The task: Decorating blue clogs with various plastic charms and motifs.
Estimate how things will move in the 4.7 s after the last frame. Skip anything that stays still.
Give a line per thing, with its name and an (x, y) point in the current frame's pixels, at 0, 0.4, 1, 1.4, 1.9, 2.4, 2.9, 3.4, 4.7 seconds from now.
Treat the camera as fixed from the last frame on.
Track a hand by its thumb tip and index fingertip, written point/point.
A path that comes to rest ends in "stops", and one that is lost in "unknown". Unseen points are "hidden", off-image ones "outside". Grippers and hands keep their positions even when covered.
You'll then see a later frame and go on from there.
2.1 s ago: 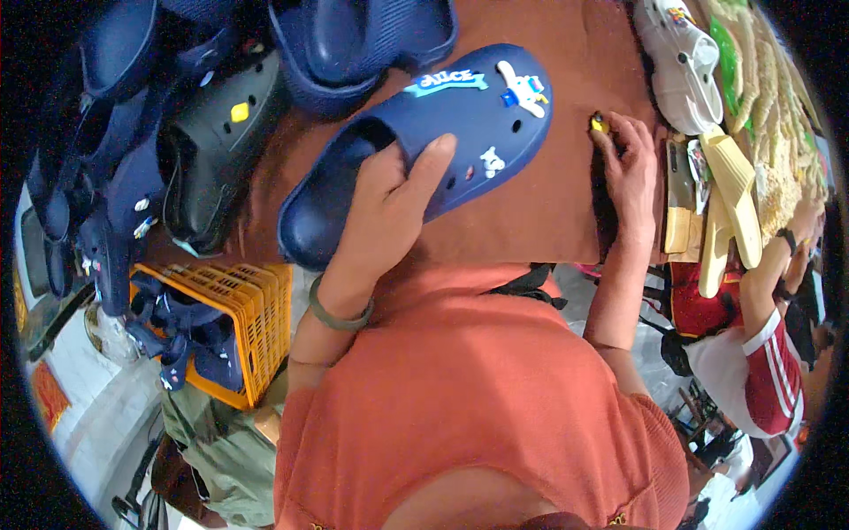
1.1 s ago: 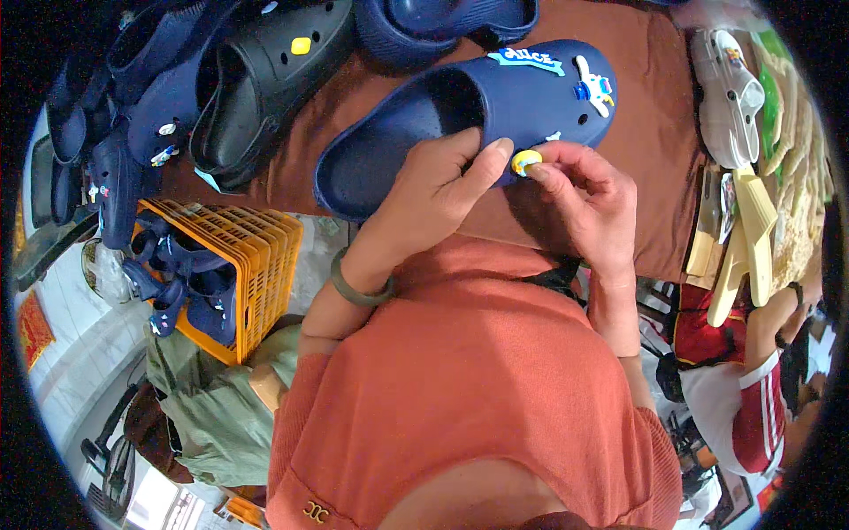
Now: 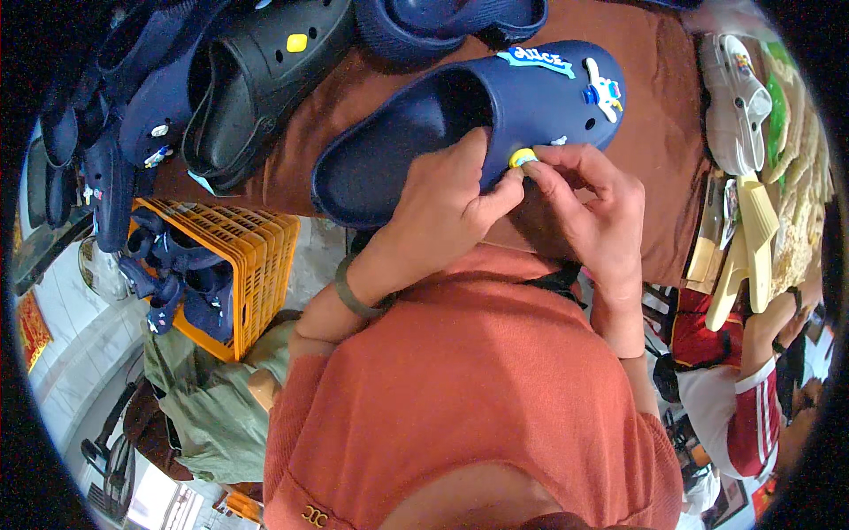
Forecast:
navy blue clog: (471, 126) (473, 123) (476, 123) (474, 119) (479, 121) (482, 119) (481, 120) (482, 119) (490, 124)
round yellow charm: (523, 159) (524, 164) (520, 161) (521, 160) (527, 171) (523, 173) (524, 169) (527, 172) (556, 160)
small white figure charm: (558, 140) (559, 148) (558, 145) (558, 144) (562, 143) (563, 143) (564, 143) (565, 143) (581, 163)
left hand: (519, 175)/(495, 155) (515, 176)/(501, 152) (526, 169)/(509, 149) (522, 165)/(499, 150) (531, 157)/(513, 136) (526, 145)/(519, 143) (523, 141)/(509, 142) (524, 141)/(514, 146) (552, 181)/(539, 149)
right hand: (537, 166)/(541, 158) (541, 181)/(546, 160) (529, 179)/(537, 159) (518, 178)/(532, 156) (511, 184)/(534, 164) (522, 187)/(539, 165) (506, 185)/(539, 160) (524, 185)/(537, 161) (562, 177)/(583, 145)

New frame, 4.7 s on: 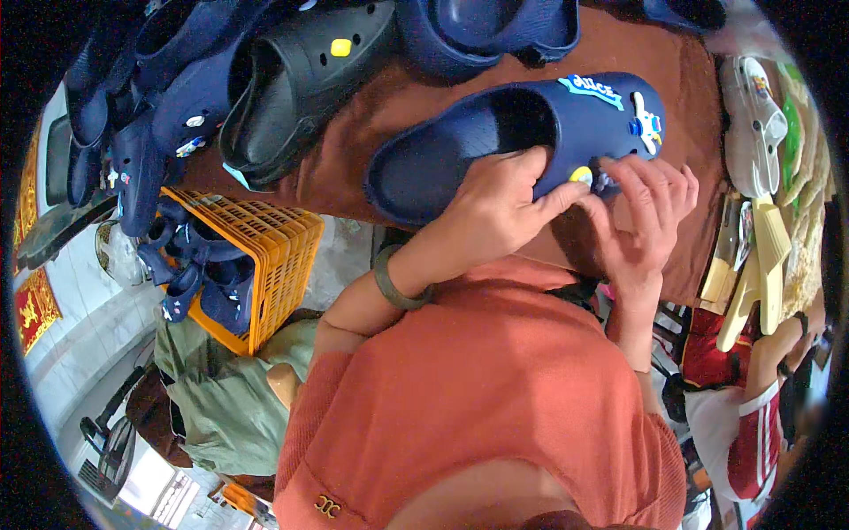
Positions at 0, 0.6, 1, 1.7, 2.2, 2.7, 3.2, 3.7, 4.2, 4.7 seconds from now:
round yellow charm: (581, 176) (571, 178) (567, 183) (568, 184) (570, 185) (569, 191) (576, 182) (568, 187) stops
left hand: (576, 196)/(565, 165) (578, 182)/(564, 158) (573, 194)/(569, 160) (568, 196)/(562, 161) (566, 196)/(562, 162) (568, 207)/(550, 187) (578, 169)/(575, 167) (566, 165)/(547, 179) (553, 180)/(552, 158) (570, 162)/(543, 172)
right hand: (586, 193)/(606, 163) (593, 193)/(611, 170) (588, 193)/(600, 168) (602, 194)/(612, 184) (596, 184)/(612, 186) (589, 183)/(613, 196) (583, 194)/(603, 170) (559, 198)/(582, 180) (567, 201)/(582, 188) (568, 201)/(586, 182)

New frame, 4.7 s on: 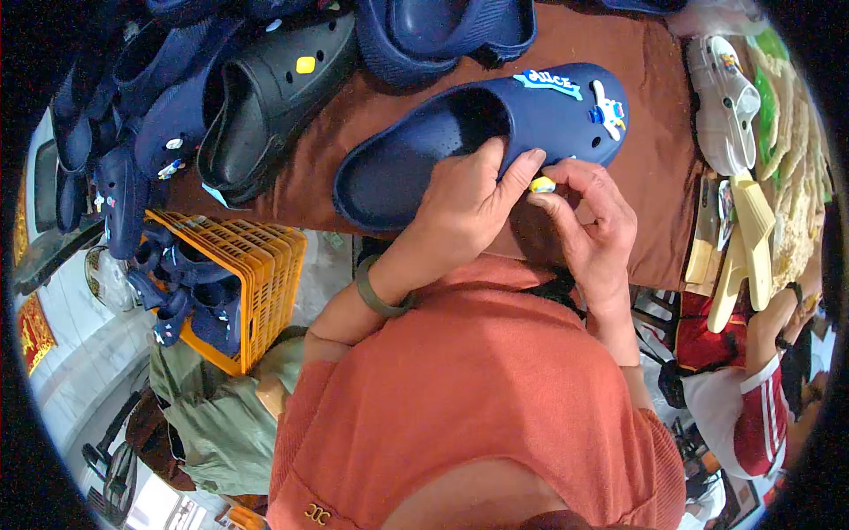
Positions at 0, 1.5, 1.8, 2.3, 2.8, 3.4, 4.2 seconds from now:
navy blue clog: (484, 139) (483, 134) (486, 137) (489, 132) (487, 135) (587, 106) outside
round yellow charm: (541, 185) (540, 164) (539, 176) (532, 166) (528, 175) (609, 173) outside
left hand: (536, 157)/(510, 169) (531, 170)/(520, 150) (527, 177)/(517, 159) (543, 180)/(526, 156) (537, 187)/(511, 150) (580, 220)/(594, 182) (360, 138)/(379, 78)
right hand: (538, 196)/(554, 176) (543, 179)/(558, 169) (541, 191)/(556, 178) (560, 180)/(550, 163) (551, 189)/(558, 175) (505, 240)/(608, 151) (539, 296)/(652, 138)

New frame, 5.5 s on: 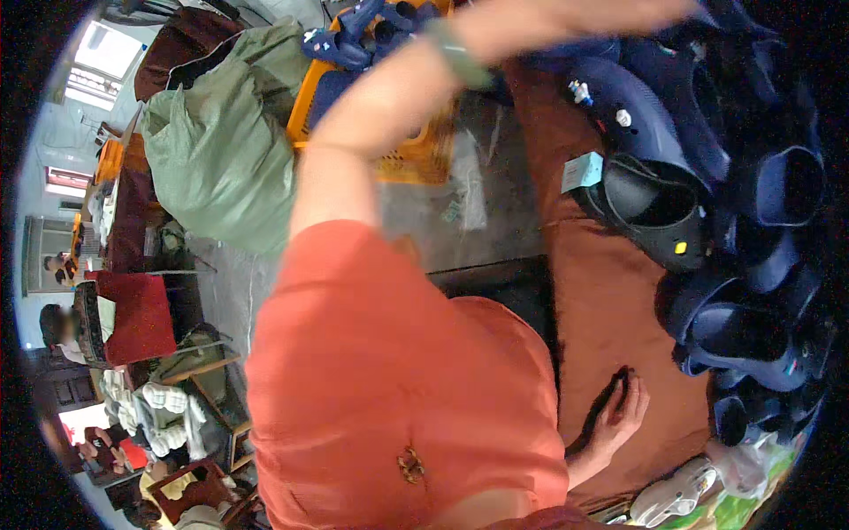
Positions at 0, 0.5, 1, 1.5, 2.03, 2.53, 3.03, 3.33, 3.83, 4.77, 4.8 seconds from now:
navy blue clog: hidden (555, 31) (542, 29) (527, 37) (548, 46) (554, 38) stops
navy blue clog: (783, 185) (783, 185) (783, 185) (783, 185) (756, 119) (722, 63) (623, 365) (606, 362) (613, 346) (619, 369) (618, 368)
white bunny charm: hidden hidden hidden hidden hidden hidden (694, 456) (653, 441) (656, 431) (680, 434) (680, 434)
blue Alice banner charm: hidden hidden hidden hidden hidden hidden (689, 405) (659, 398) (671, 387) (668, 407) (665, 406)
pink and teal lollipop charm: hidden hidden hidden hidden hidden hidden (654, 455) (623, 431) (636, 415) (631, 438) (627, 438)
white heart charm: hidden hidden hidden hidden hidden hidden (622, 452) (603, 422) (623, 399) (615, 426) (611, 427)
left hand: (690, 6)/(654, 0) outside/(502, 7) outside/(508, 7) outside/(488, 13) (478, 6)/(510, 17) (557, 34)/outside (600, 313)/(661, 322) (614, 322)/(642, 332) (659, 371)/(655, 373) (624, 402)/(621, 409) (617, 405)/(614, 412)
right hand: (622, 384)/(632, 373) (625, 376)/(630, 370) (624, 378)/(630, 370) (617, 343)/(632, 322) unknown

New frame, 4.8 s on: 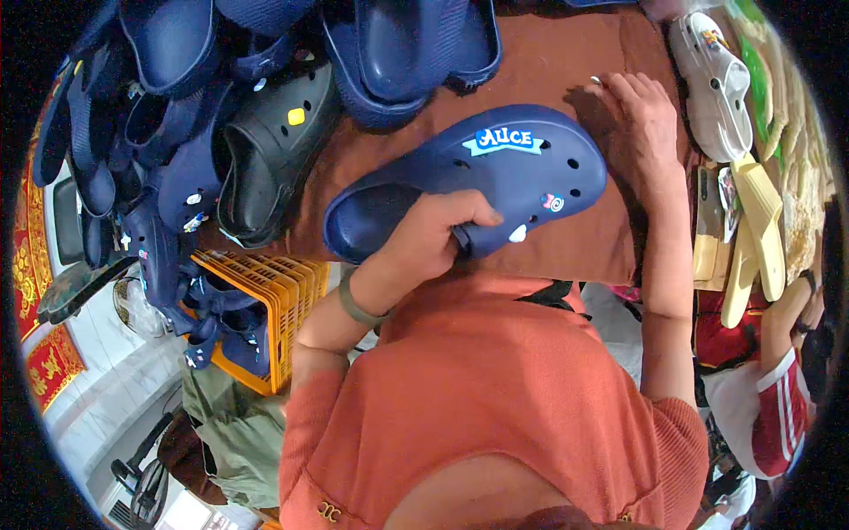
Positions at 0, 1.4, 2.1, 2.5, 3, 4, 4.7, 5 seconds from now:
navy blue clog: (467, 179) (481, 202) (484, 185) (475, 178) stops
blue Alice banner charm: (505, 139) (521, 150) (580, 108) (589, 111) stops
pink and teal lollipop charm: (552, 203) (570, 219) (568, 203) (563, 187) (561, 175) (568, 174) (604, 110) (596, 113)
white heart charm: (517, 233) (540, 246) (531, 224) (531, 211) (530, 208) (527, 206) (534, 212) (533, 205)
left hand: (482, 224)/(493, 229) (512, 225)/(522, 236) (501, 173)/(512, 172) (495, 160)/(510, 146) (498, 153)/(515, 146) (485, 164)/(497, 167) (534, 197)/(541, 165) (511, 167)/(518, 170)
right hand: (596, 92)/(609, 86) (536, 160)/(543, 142) (594, 104)/(591, 86) (562, 230)/(522, 134) (550, 182)/(522, 129) (545, 206)/(518, 132) (585, 110)/(576, 91) (559, 201)/(543, 121)

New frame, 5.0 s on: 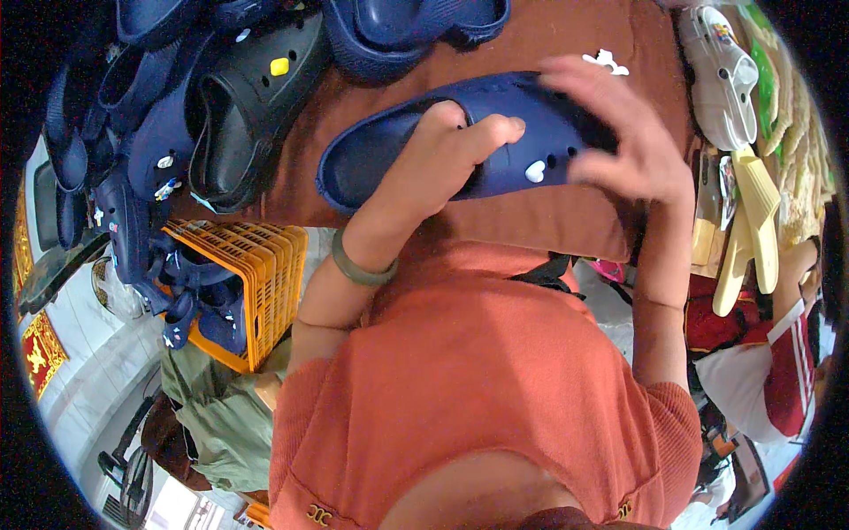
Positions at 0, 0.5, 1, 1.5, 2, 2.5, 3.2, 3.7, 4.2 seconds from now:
navy blue clog: (467, 139) (474, 139) (479, 140) (473, 137) (453, 148) (452, 151) stops
white bunny charm: (605, 61) (605, 61) (605, 61) (605, 61) (605, 61) (626, 73) (585, 108) (618, 88) (590, 118)
white heart charm: (535, 171) (532, 166) (568, 156) (598, 148) (621, 142) (621, 142) (621, 142) (621, 142) hidden
left hand: (517, 125)/(522, 131) (511, 131)/(519, 123) (510, 135)/(522, 122) (490, 142)/(501, 136) (444, 180)/(464, 176) (458, 156)/(473, 162) (473, 158)/(484, 153) stops
right hand: (565, 168)/(552, 82) (505, 189)/(502, 91) (522, 152)/(503, 92) (560, 100)/(543, 64) (627, 84)/(626, 83) (622, 80)/(622, 58) (597, 126)/(576, 95) (611, 97)/(609, 79) (593, 137)/(582, 105)

